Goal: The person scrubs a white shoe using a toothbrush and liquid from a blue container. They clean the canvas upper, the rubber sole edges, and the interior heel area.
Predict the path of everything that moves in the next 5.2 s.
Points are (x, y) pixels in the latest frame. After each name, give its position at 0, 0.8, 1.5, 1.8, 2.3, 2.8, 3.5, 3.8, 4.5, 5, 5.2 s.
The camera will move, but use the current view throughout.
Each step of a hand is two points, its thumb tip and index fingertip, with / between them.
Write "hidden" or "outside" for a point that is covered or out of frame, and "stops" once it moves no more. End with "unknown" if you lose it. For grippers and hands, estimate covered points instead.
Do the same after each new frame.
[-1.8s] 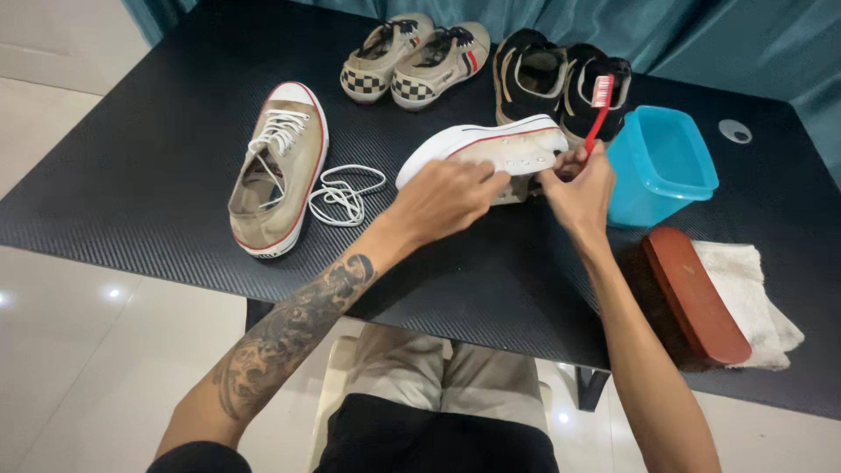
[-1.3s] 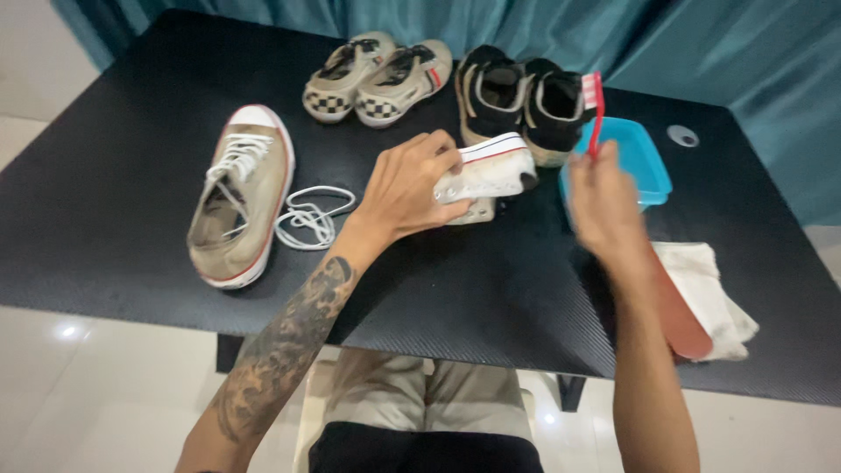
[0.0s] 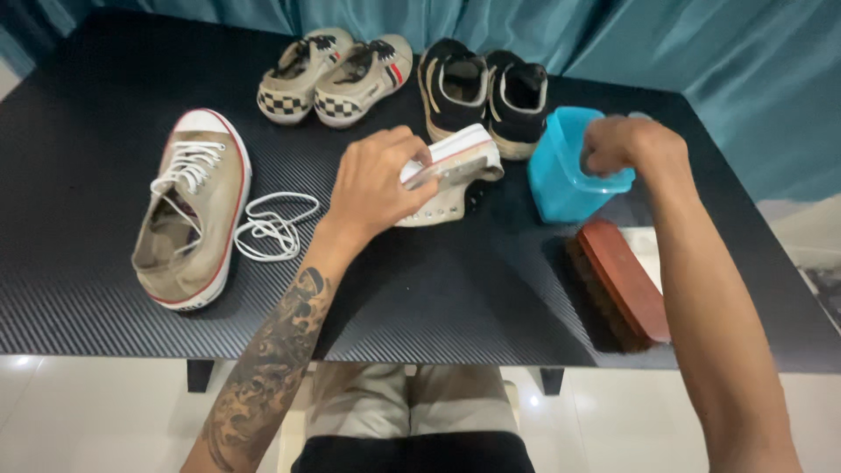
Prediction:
red toothbrush: hidden hidden hidden hidden hidden (598, 172) (613, 133) (632, 117) (459, 206) (452, 224) (443, 226)
blue plastic container: (570, 168) (570, 168) (579, 156) (576, 148) (578, 150) stops
left hand: (445, 177)/(422, 168) (449, 177)/(423, 167) (450, 176)/(424, 165) (449, 174)/(425, 164) (428, 175)/(421, 165) (429, 170)/(419, 163) (426, 170)/(417, 160) (425, 168)/(416, 159) (444, 178)/(421, 161) stops
right hand: (597, 167)/(607, 167) (589, 164)/(592, 164) (585, 155)/(595, 153) (593, 147)/(597, 147) (603, 176)/(625, 168) (599, 172)/(632, 181) (624, 131)/(642, 142) (648, 117)/(645, 150) (472, 221)/(481, 225) (465, 240)/(473, 243) (456, 243)/(464, 247)

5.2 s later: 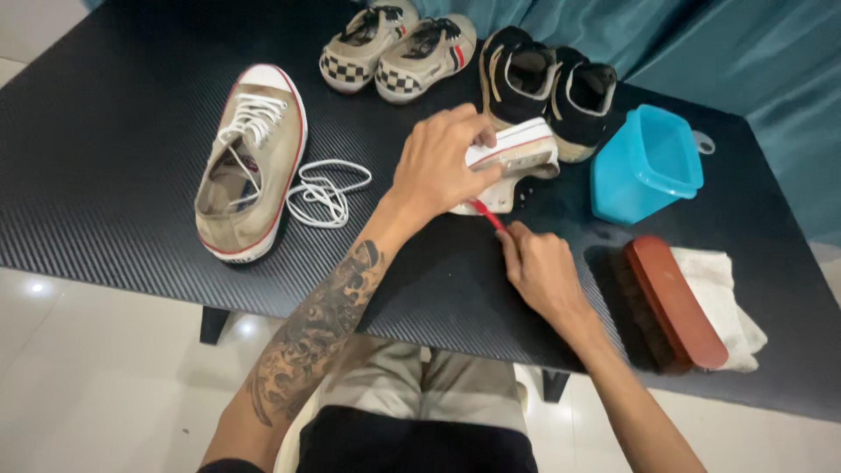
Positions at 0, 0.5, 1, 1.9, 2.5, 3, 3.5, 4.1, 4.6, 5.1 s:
red toothbrush: (490, 217) (511, 211) (522, 207) (484, 216) (481, 211) (469, 214) (466, 215) (504, 199) (494, 204) (496, 207)
right hand: (502, 236)/(508, 241) (522, 229)/(529, 231) (533, 227)/(538, 230) (497, 232)/(498, 240) (489, 227)/(493, 233) (479, 227)/(480, 242) (473, 231)/(476, 239) (512, 217)/(520, 220) (506, 220)/(507, 220) (504, 223)/(502, 228)

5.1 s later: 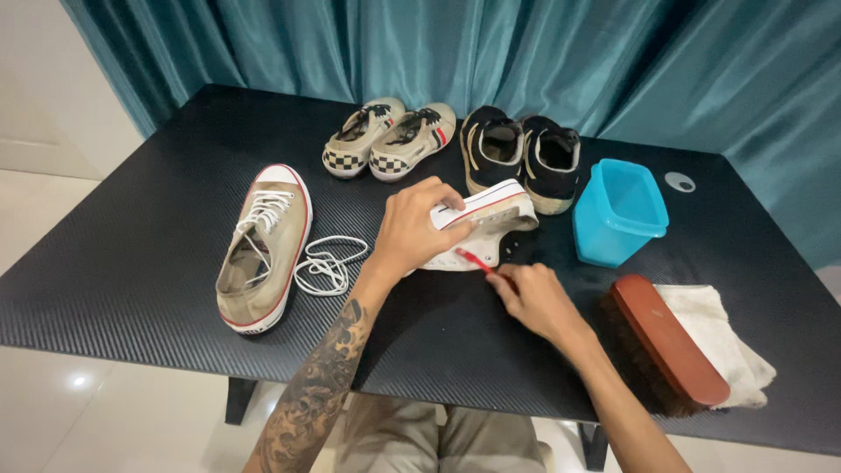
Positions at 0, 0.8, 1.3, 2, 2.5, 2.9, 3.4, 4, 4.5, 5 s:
red toothbrush: (481, 264) (497, 268) (507, 276) (504, 271) (491, 260) (515, 241) (514, 239) (666, 194) (646, 189) (627, 185)
right hand: (488, 278)/(490, 282) (505, 281)/(508, 289) (522, 285)/(527, 292) (515, 287)/(517, 291) (504, 276)/(504, 281) (522, 255)/(529, 260) (519, 253)/(526, 257) (689, 207)/(698, 215) (641, 214)/(645, 214) (660, 195)/(674, 195)

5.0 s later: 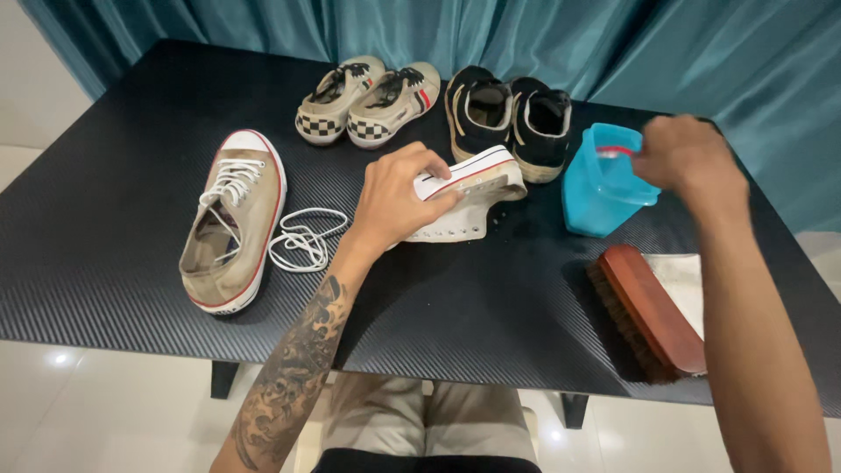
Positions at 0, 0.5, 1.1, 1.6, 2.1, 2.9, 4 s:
red toothbrush: (622, 151) (630, 188) (479, 230) (471, 241) (483, 243) (486, 246) (502, 233)
right hand: (654, 162)/(670, 162) (644, 197)/(650, 227) (489, 246)/(491, 248) (487, 258)/(490, 260) (498, 255)/(505, 259) (498, 261)/(503, 264) (513, 248)/(520, 252)

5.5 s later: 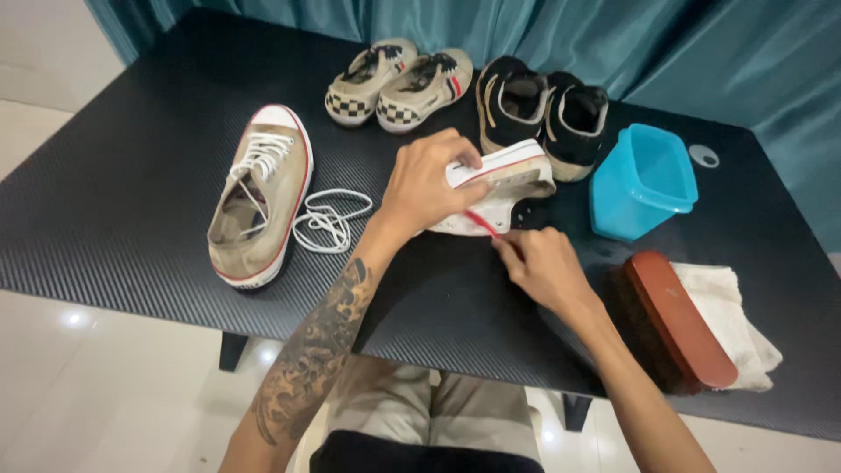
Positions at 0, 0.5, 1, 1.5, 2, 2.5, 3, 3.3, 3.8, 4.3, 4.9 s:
red toothbrush: (486, 226) (467, 232) (455, 230) (457, 234) (486, 222) (515, 208) (550, 225) (686, 162) (676, 168) (666, 173) (682, 184)
right hand: (497, 245)/(500, 251) (480, 249)/(482, 256) (469, 248)/(469, 255) (468, 253)/(469, 262) (498, 237)/(501, 242) (525, 227)/(524, 231) (570, 242)/(569, 249) (716, 178)/(727, 198) (662, 183)/(671, 192) (676, 175)/(692, 190) (703, 200)/(704, 223)

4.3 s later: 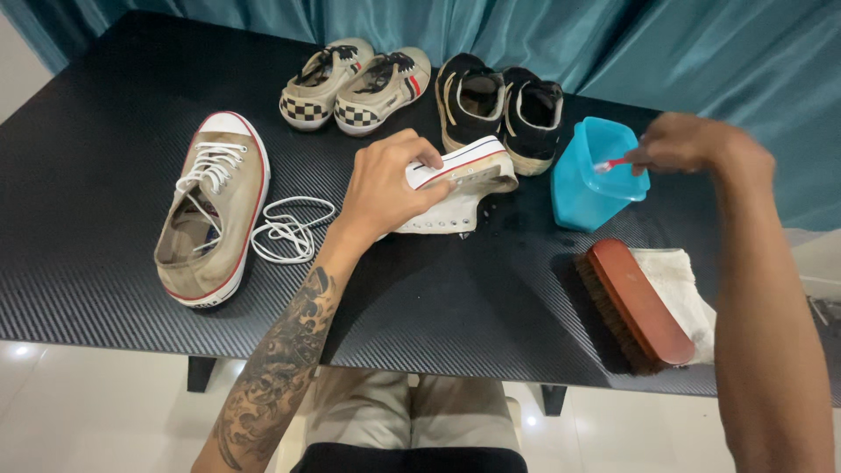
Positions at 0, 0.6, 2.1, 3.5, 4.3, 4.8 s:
red toothbrush: (620, 162) (635, 171) (487, 206) (470, 227) (469, 212) (472, 197)
left hand: (447, 181)/(438, 166) (448, 183)/(435, 169) (458, 196)/(468, 173) (407, 237)/(416, 225) (425, 232)/(403, 208) (395, 224)/(396, 209)
right hand: (629, 163)/(644, 176) (654, 186)/(657, 208) (498, 223)/(499, 219) (478, 237)/(485, 242) (484, 230)/(484, 226) (488, 216)/(496, 217)

